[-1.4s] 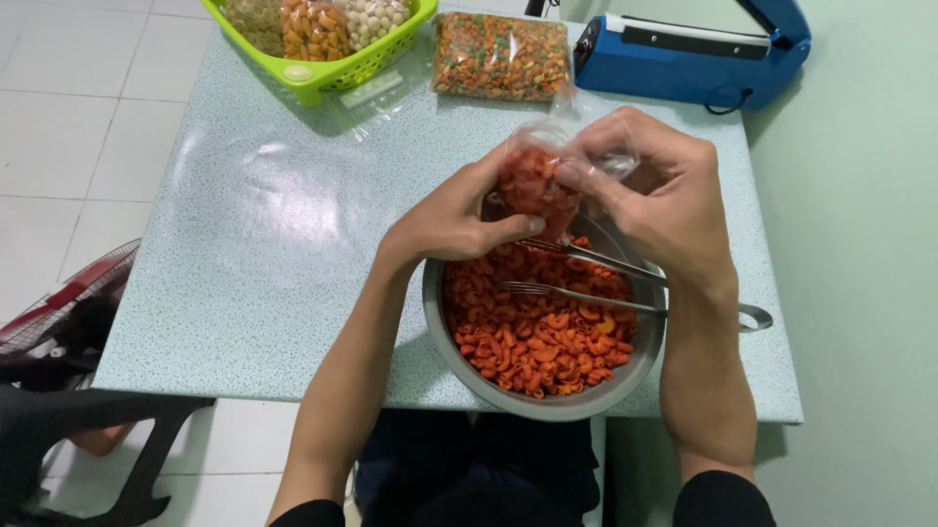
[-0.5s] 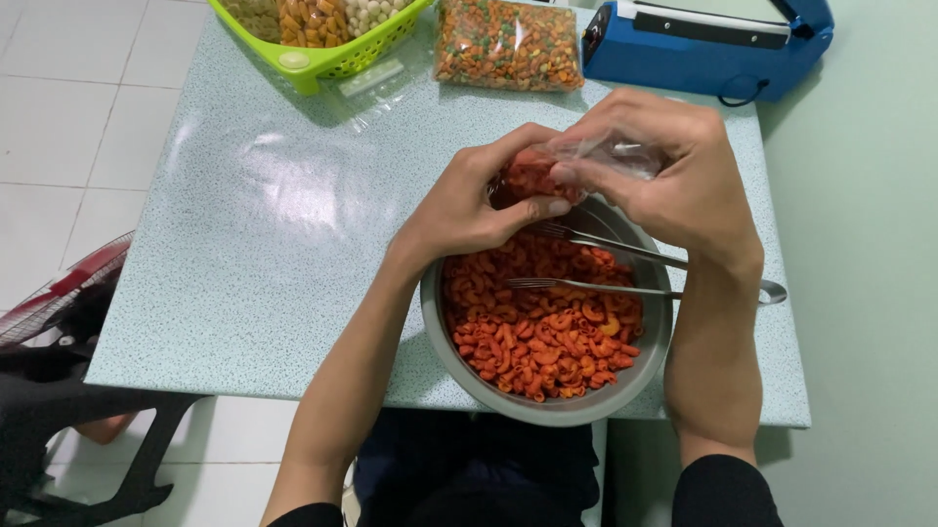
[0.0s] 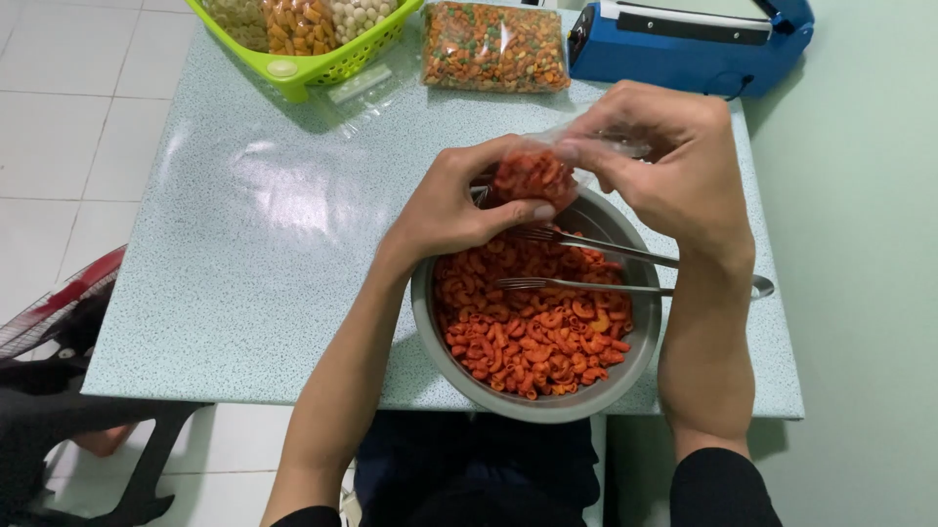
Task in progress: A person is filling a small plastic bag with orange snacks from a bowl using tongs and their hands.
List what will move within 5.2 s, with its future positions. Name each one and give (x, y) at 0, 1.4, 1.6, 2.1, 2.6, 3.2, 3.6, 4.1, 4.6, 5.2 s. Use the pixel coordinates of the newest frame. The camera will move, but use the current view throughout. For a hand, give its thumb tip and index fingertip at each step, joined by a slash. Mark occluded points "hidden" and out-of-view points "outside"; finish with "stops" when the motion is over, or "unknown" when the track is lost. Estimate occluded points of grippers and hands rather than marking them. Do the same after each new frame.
small filled snack packet: (535, 176) (515, 163) (520, 166) (517, 168) (880, 93) (705, 159) stops
small clear plastic bag: (365, 100) (365, 100) (365, 100) (365, 100) (365, 100) (376, 96) (375, 98) (392, 105) (678, 268) (597, 206)
left hand: (552, 212)/(560, 160) (533, 187)/(542, 134) (519, 191)/(538, 127) (543, 206)/(396, 24) (371, 116)/(360, 93) (348, 123)/(344, 117) (350, 126)/(346, 123) (338, 77)/(338, 93) (508, 180)/(503, 191) (579, 219)/(553, 184)
right hand: (549, 147)/(562, 145) (604, 158)/(601, 142) (519, 205)/(510, 131) (522, 214)/(511, 133) (797, 126)/(871, 61) (689, 145)/(712, 122) (734, 113)/(741, 86) (787, 87)/(781, 63) (577, 258)/(567, 199) (554, 203)/(587, 214)

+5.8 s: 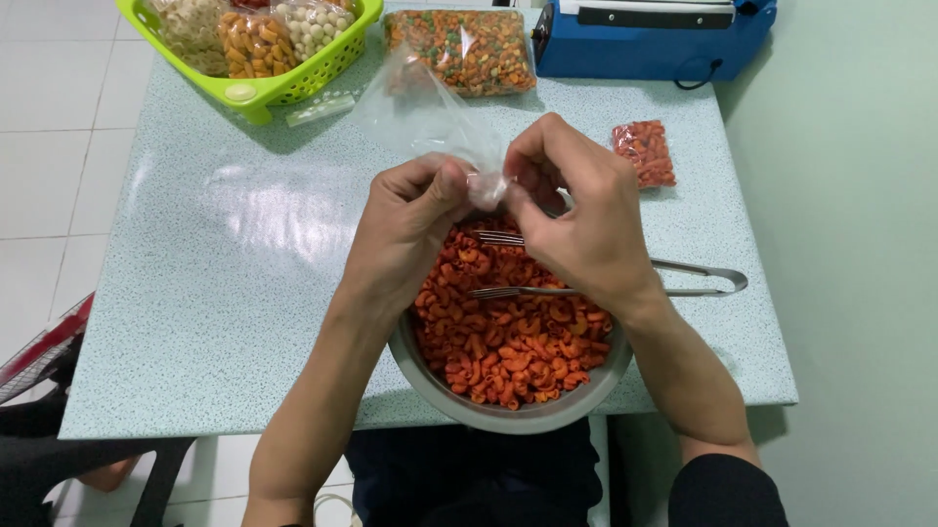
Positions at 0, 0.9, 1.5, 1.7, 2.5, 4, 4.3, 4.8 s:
small clear plastic bag: (440, 129) (533, 116) (505, 242) (504, 233) (457, 195) (455, 259) (452, 252) (430, 206)
metal tongs: (608, 278) (608, 278) (608, 278) (608, 278) (601, 261) (629, 195) (681, 175) (603, 268)
left hand: (456, 171)/(478, 195) (458, 193)/(422, 97) (514, 253)/(518, 233) (512, 256)/(518, 228) (483, 166)/(498, 173) (514, 247)/(519, 153) (505, 226)/(518, 190) (490, 188)/(490, 163)
right hand: (503, 182)/(510, 176) (545, 137)/(569, 133) (527, 240)/(498, 205) (542, 221)/(511, 186) (585, 276)/(579, 234) (648, 225)/(638, 157) (724, 218)/(702, 126) (599, 290)/(589, 242)

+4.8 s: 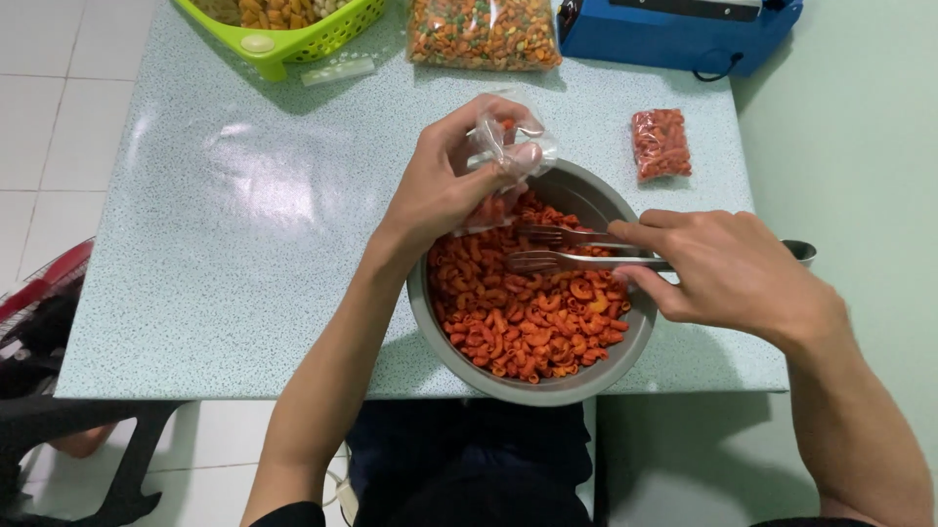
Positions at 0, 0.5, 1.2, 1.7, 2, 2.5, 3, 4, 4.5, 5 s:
small clear plastic bag: (506, 168) (516, 172) (527, 227) (524, 218) (503, 186) (512, 167) (535, 189) (514, 156) (517, 154) (532, 172)
metal tongs: (630, 250) (710, 213) (672, 165) (701, 158) (662, 235) (631, 254) (732, 167) (658, 248) (632, 247) (749, 188)
left hand: (536, 161)/(534, 136) (544, 163)/(546, 163) (556, 228)/(575, 171) (547, 218)/(573, 180) (518, 133)/(548, 119) (530, 143)/(539, 134) (555, 194)/(555, 165) (531, 147)/(554, 100) (537, 152)/(555, 107) (549, 169)/(566, 149)
right hand: (623, 272)/(613, 226) (736, 249)/(714, 198) (696, 193)/(670, 115) (728, 182)/(707, 128) (649, 262)/(640, 209) (628, 270)/(607, 236) (748, 201)/(738, 159) (640, 274)/(630, 220) (620, 262)/(604, 228) (756, 211)/(741, 181)

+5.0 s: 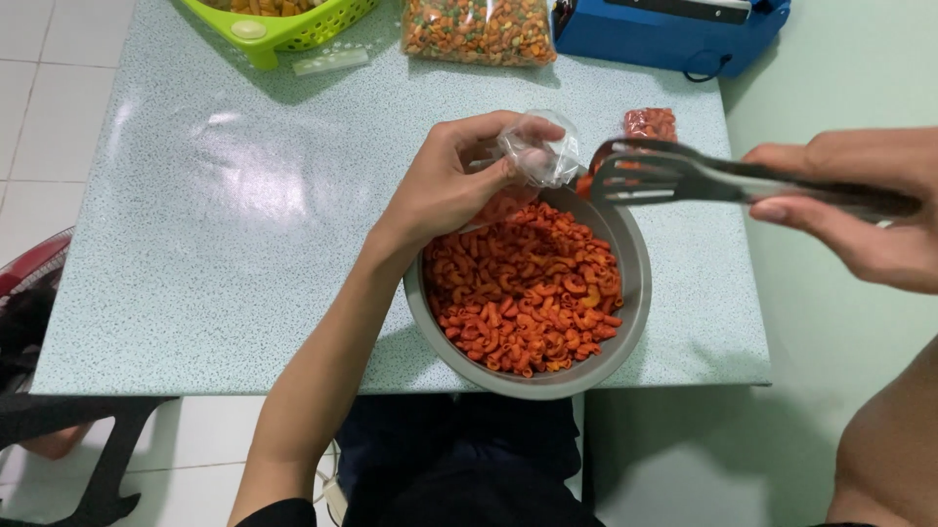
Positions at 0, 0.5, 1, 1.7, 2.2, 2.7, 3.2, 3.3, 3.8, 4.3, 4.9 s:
small clear plastic bag: (528, 164) (533, 198) (495, 147) (494, 142) (526, 175) (500, 170) (516, 160) (521, 157) (553, 94) (577, 95) (567, 115)
metal tongs: (740, 183) (671, 161) (650, 244) (667, 233) (678, 141) (744, 166) (605, 247) stops
left hand: (545, 161)/(561, 142) (547, 202)/(572, 152) (507, 114)/(529, 75) (515, 124)/(529, 120) (547, 178)/(557, 151) (520, 143)/(549, 115) (517, 139)/(553, 136) (520, 152)/(556, 113) (529, 144)/(530, 107) (524, 143)/(519, 125) (529, 141)/(529, 103)
right hand: (746, 206)/(732, 176) (693, 187)/(683, 123) (633, 270)/(624, 220) (658, 253)/(643, 221) (690, 165)/(690, 120) (747, 205)/(742, 150) (540, 248)/(551, 153) (537, 183)/(547, 156) (536, 132)/(580, 91) (534, 151)/(540, 114) (544, 127)/(555, 101)

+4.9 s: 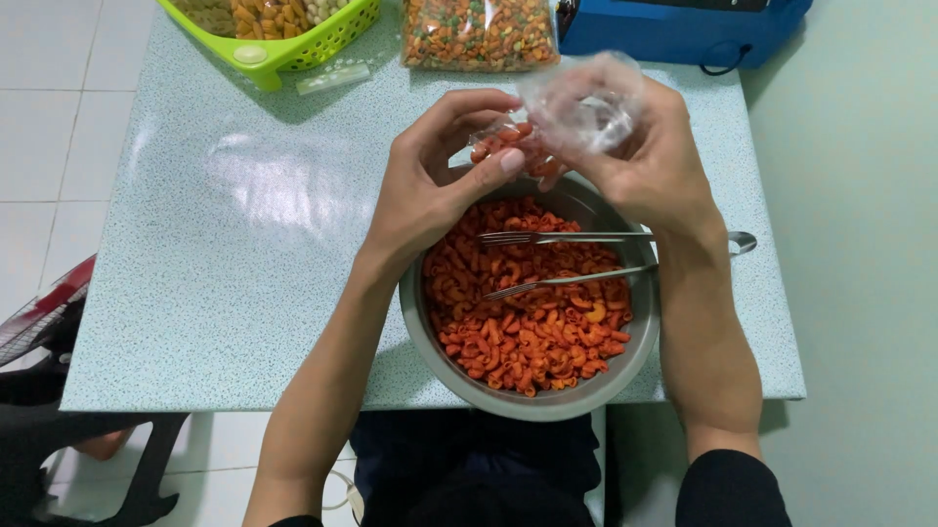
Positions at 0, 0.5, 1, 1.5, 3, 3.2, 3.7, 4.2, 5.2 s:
small clear plastic bag: (557, 124) (524, 152) (538, 114) (525, 106) (537, 181) (544, 178) (548, 186) (535, 203) (569, 164)
left hand: (519, 153)/(518, 114) (496, 138)/(498, 120) (506, 149)/(501, 103) (520, 163)/(507, 138) (507, 154)/(492, 107) (546, 141)/(533, 131) (546, 153)/(509, 140) (530, 168)/(528, 174) (564, 183)/(572, 181)
right hand: (533, 138)/(544, 111) (525, 147)/(523, 126) (538, 121)/(535, 112) (521, 170)/(524, 138) (555, 126)/(561, 139) (552, 135)/(571, 113) (566, 161)/(593, 141) (569, 211)/(538, 183) (576, 164)/(566, 148)

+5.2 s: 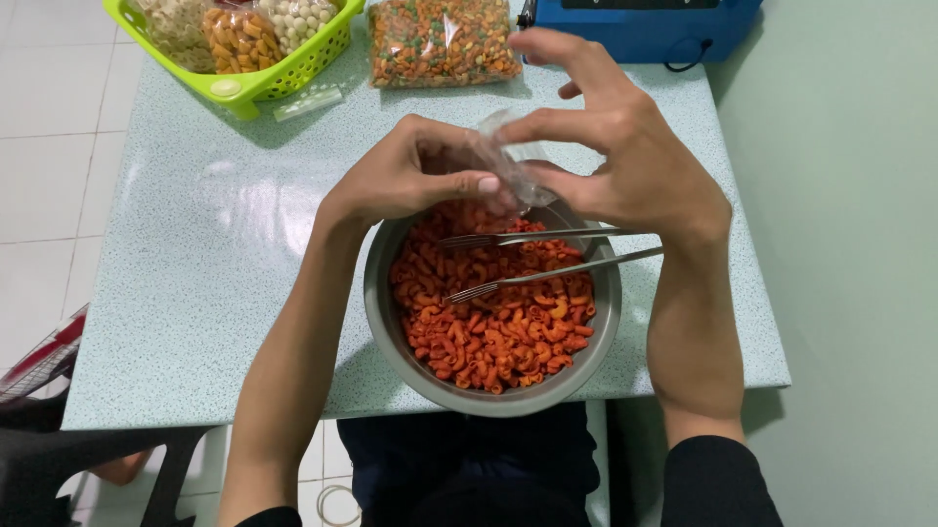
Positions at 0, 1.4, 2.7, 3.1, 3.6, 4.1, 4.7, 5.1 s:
small clear plastic bag: (506, 168) (420, 146) (461, 180) (463, 193) (478, 204) (472, 206) (443, 174) (449, 184)
metal tongs: (575, 252) (559, 237) (681, 164) (632, 147) (619, 151) (639, 143) (574, 253) (605, 251)
left hand: (500, 187)/(513, 184) (436, 141)/(441, 131) (472, 181)/(478, 153) (488, 199)/(493, 159) (491, 216)/(489, 198) (484, 220)/(498, 153) (453, 166)/(469, 152) (459, 179)/(475, 167)
right hand: (512, 169)/(499, 154) (543, 265)/(524, 210) (696, 194)/(659, 132) (648, 161)/(616, 109) (641, 176)/(614, 115) (677, 176)/(640, 89) (563, 277)/(538, 232) (604, 269)/(571, 235)

